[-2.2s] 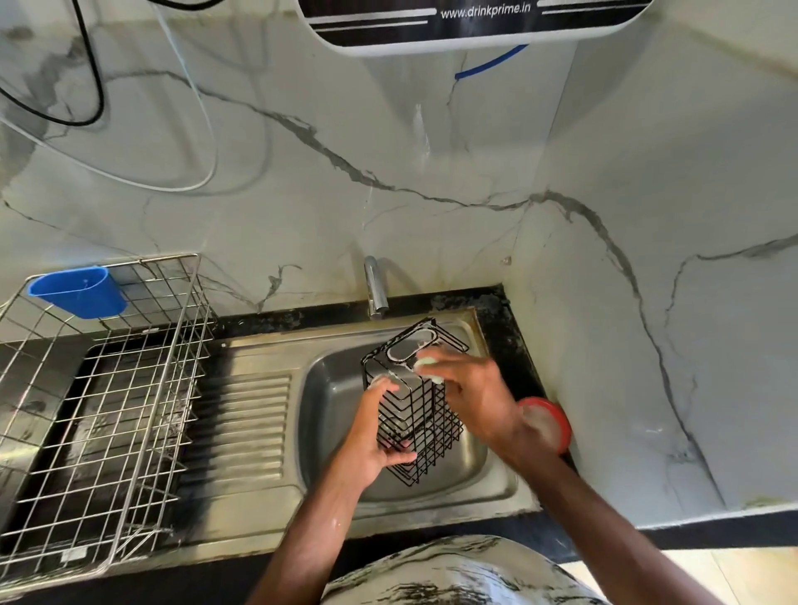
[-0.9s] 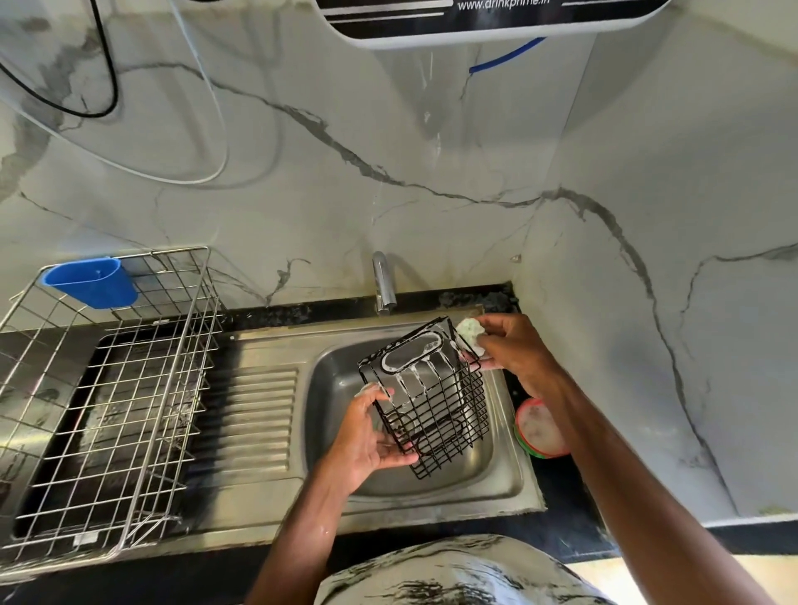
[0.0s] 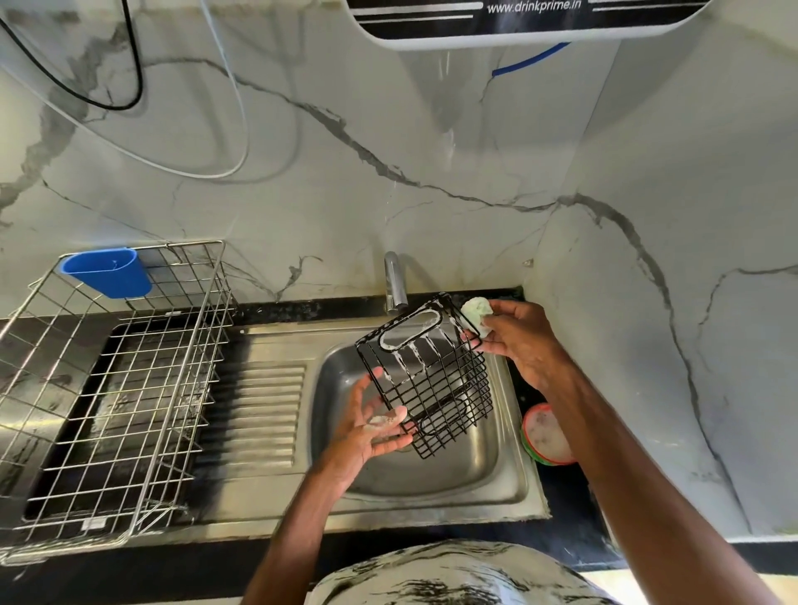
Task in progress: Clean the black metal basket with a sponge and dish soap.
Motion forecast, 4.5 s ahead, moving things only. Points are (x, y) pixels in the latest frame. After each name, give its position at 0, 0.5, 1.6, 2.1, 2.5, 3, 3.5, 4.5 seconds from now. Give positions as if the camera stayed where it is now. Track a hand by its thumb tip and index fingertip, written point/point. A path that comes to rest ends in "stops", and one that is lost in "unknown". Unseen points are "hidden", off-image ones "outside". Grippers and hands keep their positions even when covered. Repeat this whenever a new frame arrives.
black wire basket: (426, 375) (436, 379) (454, 412) (451, 421) (453, 405) (451, 403) (446, 411) (430, 411)
pale green soapy sponge: (476, 313) (477, 306) (444, 317) (424, 329) (401, 348) (402, 353) (426, 324) (449, 374)
left hand: (399, 423)/(385, 375) (414, 390)/(393, 384) (410, 376)/(410, 384) (407, 374)/(401, 391) (391, 369)/(393, 388) (387, 367)/(393, 391) (394, 370)/(394, 395) (379, 373)/(383, 391)
right hand: (482, 325)/(476, 309) (480, 315)/(476, 301) (466, 321)/(444, 307) (451, 341)/(417, 341) (428, 370)/(392, 361) (436, 378)/(392, 371) (459, 337)/(429, 327) (472, 411)/(442, 402)

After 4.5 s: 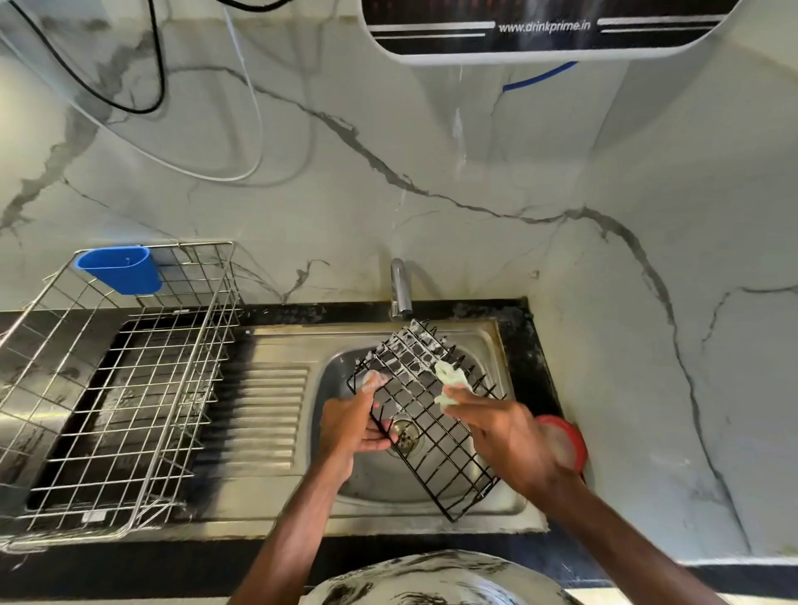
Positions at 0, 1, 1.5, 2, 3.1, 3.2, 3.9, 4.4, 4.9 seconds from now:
black wire basket: (430, 418) (440, 417) (435, 411) (441, 401) (420, 396) (406, 386) (409, 389) (417, 391) (447, 421)
pale green soapy sponge: (450, 382) (430, 395) (448, 367) (391, 414) (411, 427) (431, 444) (444, 350) (452, 363) (427, 314)
left hand: (381, 378)/(384, 396) (384, 377)/(388, 394) (388, 372)/(388, 390) (387, 365)/(392, 385) (361, 354)/(367, 370) (347, 349)/(355, 372) (358, 356)/(364, 367) (363, 356)/(370, 366) (397, 373)/(396, 383)
right hand: (472, 419)/(442, 409) (445, 410)/(426, 403) (461, 372)/(445, 358) (414, 423)/(385, 417) (449, 440)/(412, 431) (467, 454)/(432, 450) (469, 360)/(439, 346) (481, 379)/(455, 368) (448, 324)/(428, 310)

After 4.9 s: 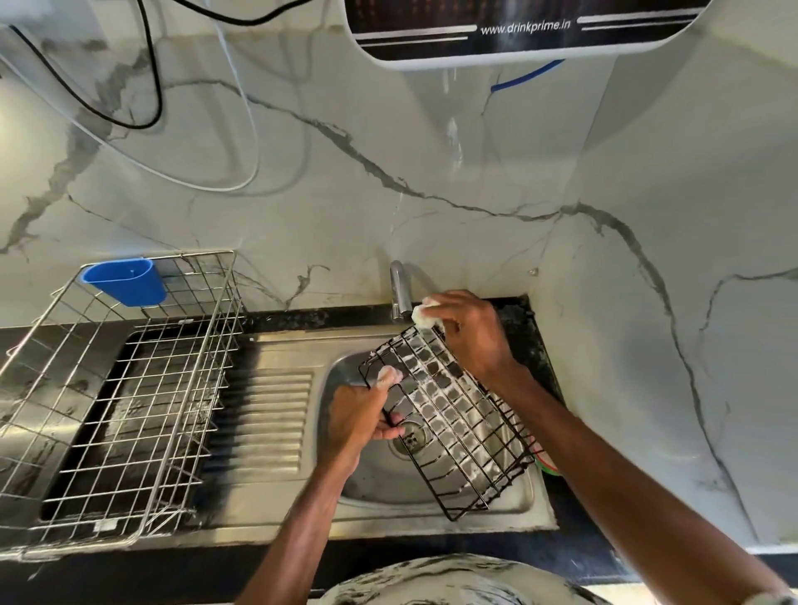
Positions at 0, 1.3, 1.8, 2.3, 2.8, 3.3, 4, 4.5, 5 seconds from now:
black wire basket: (449, 419) (403, 380) (405, 388) (408, 393) (407, 390) (412, 395) (403, 393) (411, 408) (414, 419)
pale green soapy sponge: (425, 314) (447, 433) (466, 399) (459, 373) (466, 396) (471, 359) (467, 368) (450, 397) (436, 424)
left hand: (397, 373)/(397, 384) (341, 364)/(347, 369) (342, 366)/(352, 374) (349, 371)/(355, 377) (346, 373)/(353, 379) (356, 381)/(359, 386) (390, 437)/(361, 396) (370, 445)/(360, 403) (415, 391)/(373, 388)
right hand: (447, 323)/(426, 310) (485, 446)/(453, 442) (496, 402)/(466, 397) (482, 381)/(461, 371) (495, 408)/(468, 396) (490, 380)/(468, 366) (465, 353)/(445, 357) (446, 379)/(439, 387) (431, 412)/(421, 415)

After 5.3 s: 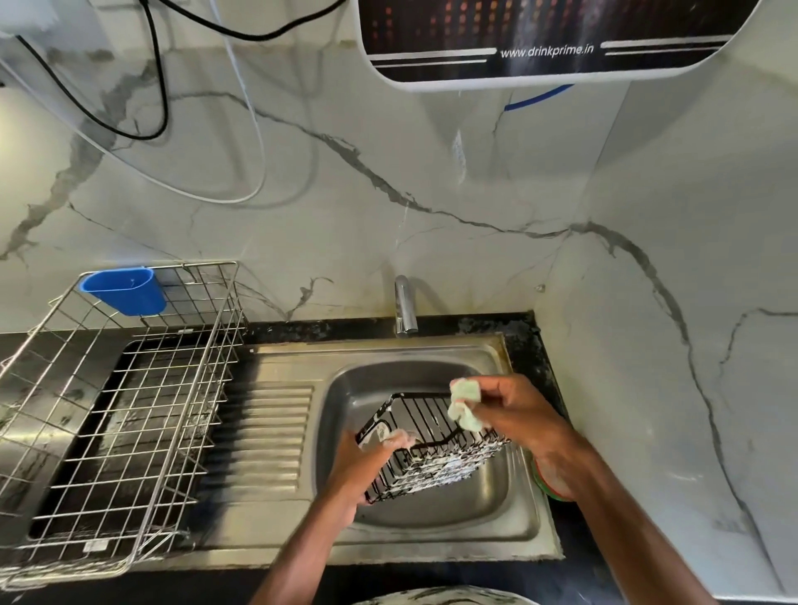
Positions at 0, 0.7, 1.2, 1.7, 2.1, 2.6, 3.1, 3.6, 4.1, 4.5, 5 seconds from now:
black wire basket: (428, 445) (420, 434) (425, 421) (424, 426) (428, 422) (430, 415) (431, 415) (414, 402) (416, 408) (419, 418) (410, 404)
pale green soapy sponge: (466, 404) (455, 388) (414, 416) (444, 399) (420, 403) (390, 408) (438, 392) (450, 400) (451, 395) (493, 378) (470, 357)
left hand: (419, 429)/(375, 420) (412, 431)/(377, 426) (404, 413)/(376, 418) (409, 425)/(399, 424) (403, 427)/(396, 429) (403, 410)/(388, 417) (403, 416)/(385, 410) (379, 409)/(386, 410) (381, 418)/(382, 415) (374, 423)/(377, 425) (314, 416)/(348, 415)
right hand: (465, 411)/(455, 386) (480, 404)/(448, 370) (450, 434)/(407, 402) (478, 420)/(440, 388) (444, 417)/(409, 389) (411, 409)/(373, 379) (451, 402)/(426, 366) (467, 414)/(440, 377) (462, 403)/(439, 376) (510, 386)/(496, 364) (481, 369)/(465, 347)

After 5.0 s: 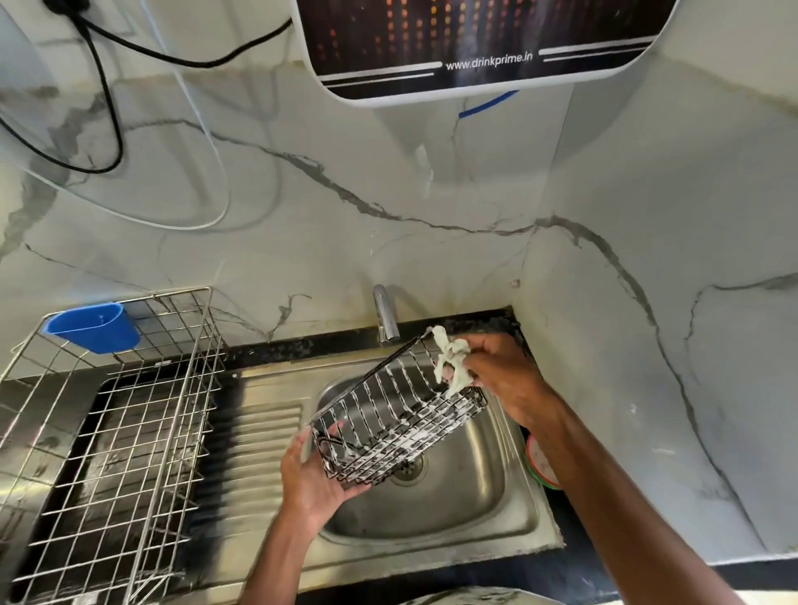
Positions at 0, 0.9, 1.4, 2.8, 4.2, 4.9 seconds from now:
black wire basket: (398, 412) (430, 450) (425, 435) (422, 442) (418, 431) (408, 412)
pale green soapy sponge: (451, 359) (421, 432) (416, 381) (436, 407) (401, 384) (463, 377)
left hand: (303, 435)/(338, 430) (405, 423)/(405, 431) (407, 416)/(407, 428) (394, 416)/(402, 424) (381, 425)/(392, 433) (367, 425)/(377, 437)
right hand: (463, 369)/(446, 350) (434, 432)/(409, 409) (433, 385)/(410, 363) (471, 417)/(433, 389) (425, 387)/(391, 371) (471, 381)/(455, 357)

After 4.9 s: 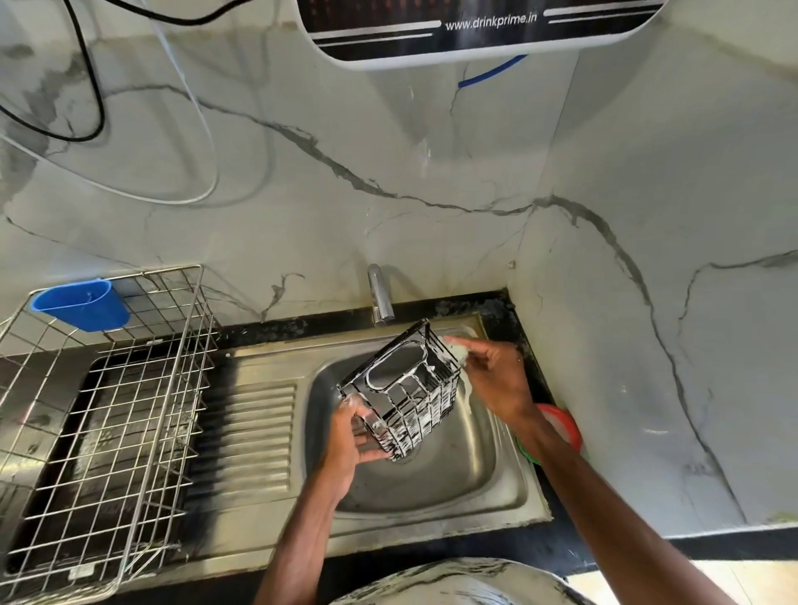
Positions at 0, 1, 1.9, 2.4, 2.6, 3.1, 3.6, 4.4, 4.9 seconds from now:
black wire basket: (401, 390) (390, 400) (404, 405) (415, 399) (412, 403) (409, 405) (411, 405) (412, 396) (406, 391)
pale green soapy sponge: (458, 357) (422, 372) (414, 353) (407, 366) (432, 359) (402, 342) (430, 349) (392, 354) (394, 377)
left hand: (361, 403)/(371, 415) (326, 404)/(330, 401) (385, 393)/(391, 407) (386, 392)/(397, 404) (390, 395)/(396, 405) (384, 393)/(393, 403) (389, 396)/(397, 406) (381, 389)/(394, 397) (371, 382)/(375, 393)
right hand: (466, 360)/(450, 336) (427, 371)/(410, 362) (431, 357)/(408, 335) (438, 365)/(410, 343) (457, 358)/(434, 338) (423, 350)/(412, 333) (444, 352)/(425, 324) (432, 367)/(402, 352) (429, 402)/(391, 380)

